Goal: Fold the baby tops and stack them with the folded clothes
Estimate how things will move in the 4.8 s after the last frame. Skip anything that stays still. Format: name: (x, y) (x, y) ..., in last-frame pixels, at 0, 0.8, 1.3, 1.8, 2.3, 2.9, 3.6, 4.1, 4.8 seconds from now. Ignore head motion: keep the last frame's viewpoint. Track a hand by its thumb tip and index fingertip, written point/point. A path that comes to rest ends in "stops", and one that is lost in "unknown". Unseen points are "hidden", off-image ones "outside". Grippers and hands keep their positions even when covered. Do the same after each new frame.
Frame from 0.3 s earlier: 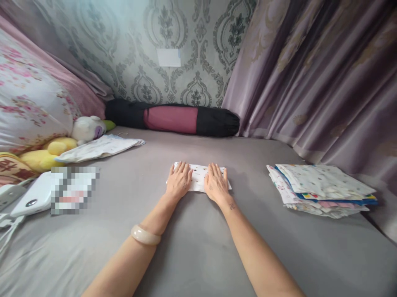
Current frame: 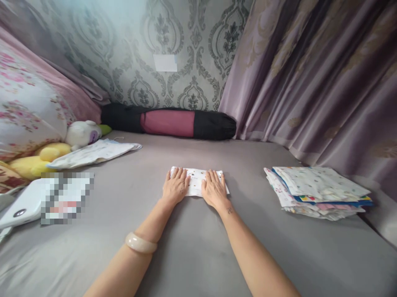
left hand: (188, 178)/(187, 171) (186, 177)/(186, 171) (184, 176)/(184, 170) (182, 177)/(181, 169) (178, 176)/(177, 169) (163, 171)/(165, 167) (163, 171)/(165, 167) (162, 171)/(164, 167) (160, 169)/(160, 166)
right hand: (204, 181)/(207, 172) (207, 179)/(211, 171) (210, 179)/(215, 171) (211, 179)/(217, 171) (213, 178)/(220, 171) (205, 179)/(209, 171) (191, 178)/(195, 169) (183, 176)/(187, 168) (176, 177)/(180, 168)

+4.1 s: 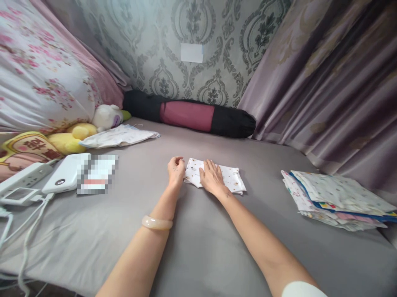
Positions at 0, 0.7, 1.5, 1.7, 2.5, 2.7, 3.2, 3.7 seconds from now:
left hand: (182, 161)/(183, 158) (181, 159)/(181, 156) (178, 157)/(177, 157) (179, 157)/(178, 157) (203, 172)/(205, 167) (203, 172)/(204, 167) (208, 174)/(209, 167) (195, 166)/(194, 162)
right hand: (201, 169)/(205, 161) (195, 168)/(198, 161) (186, 167)/(190, 159) (186, 167)/(190, 160) (209, 173)/(210, 164) (209, 173)/(210, 164) (220, 176)/(222, 168) (229, 172)/(228, 165)

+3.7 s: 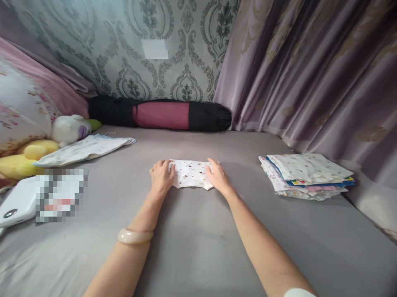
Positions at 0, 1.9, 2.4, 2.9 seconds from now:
folded white baby top with small dots: (191, 174) (283, 162) (310, 160) (326, 166)
left hand: (173, 166)/(172, 163) (251, 154)/(243, 157) unknown
right hand: (209, 166)/(208, 160) (306, 156)/(302, 157) (346, 152)/(343, 153) (354, 154)/(348, 153)

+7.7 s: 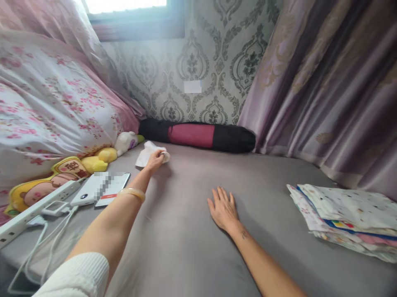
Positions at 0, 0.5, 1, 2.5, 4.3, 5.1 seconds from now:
white baby top with blue trim: (151, 155) (196, 172) (207, 178) (224, 195) (223, 173) (221, 174)
left hand: (167, 154)/(168, 153) (216, 163)/(215, 165) (227, 174)/(231, 167) (221, 176)/(220, 180) unknown
right hand: (209, 200)/(213, 190) (217, 193)/(220, 183) (232, 183)/(226, 185) (239, 183)/(236, 184) (257, 147)/(259, 152) (246, 146)/(245, 152)

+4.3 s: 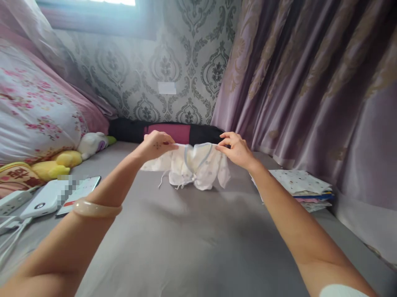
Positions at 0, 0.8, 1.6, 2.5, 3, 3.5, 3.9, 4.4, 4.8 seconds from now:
white baby top with blue trim: (195, 165) (193, 165) (191, 148) (192, 161) (184, 187) (188, 219) (188, 221) (187, 217) (188, 202)
right hand: (219, 140)/(222, 144) (210, 140)/(210, 144) (217, 136)/(216, 139) (223, 137)/(222, 138) (227, 153)/(223, 154) (206, 180)/(206, 183) (202, 183)/(202, 185) (201, 181)/(200, 182) (200, 173)/(200, 175)

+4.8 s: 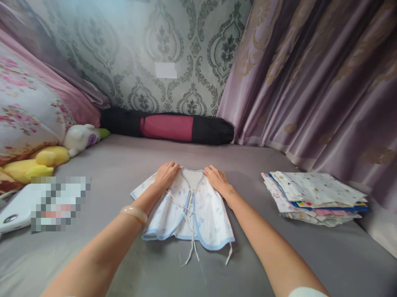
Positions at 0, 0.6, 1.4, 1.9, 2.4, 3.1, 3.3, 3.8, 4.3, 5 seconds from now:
white baby top with blue trim: (190, 206) (190, 201) (191, 197) (190, 197) (191, 194) (189, 200) (190, 199) (190, 198) (189, 199) (189, 195)
left hand: (180, 169)/(178, 170) (180, 167)/(178, 169) (158, 175)/(152, 181) (142, 184)/(138, 184) unknown
right hand: (205, 173)/(205, 174) (204, 170)/(203, 171) (227, 183)/(231, 189) (238, 187)/(238, 187) (247, 179)/(246, 173) (231, 236)/(225, 210) (227, 228)/(224, 207) (237, 226)/(226, 207) (220, 226)/(205, 221) (211, 226)/(205, 222)

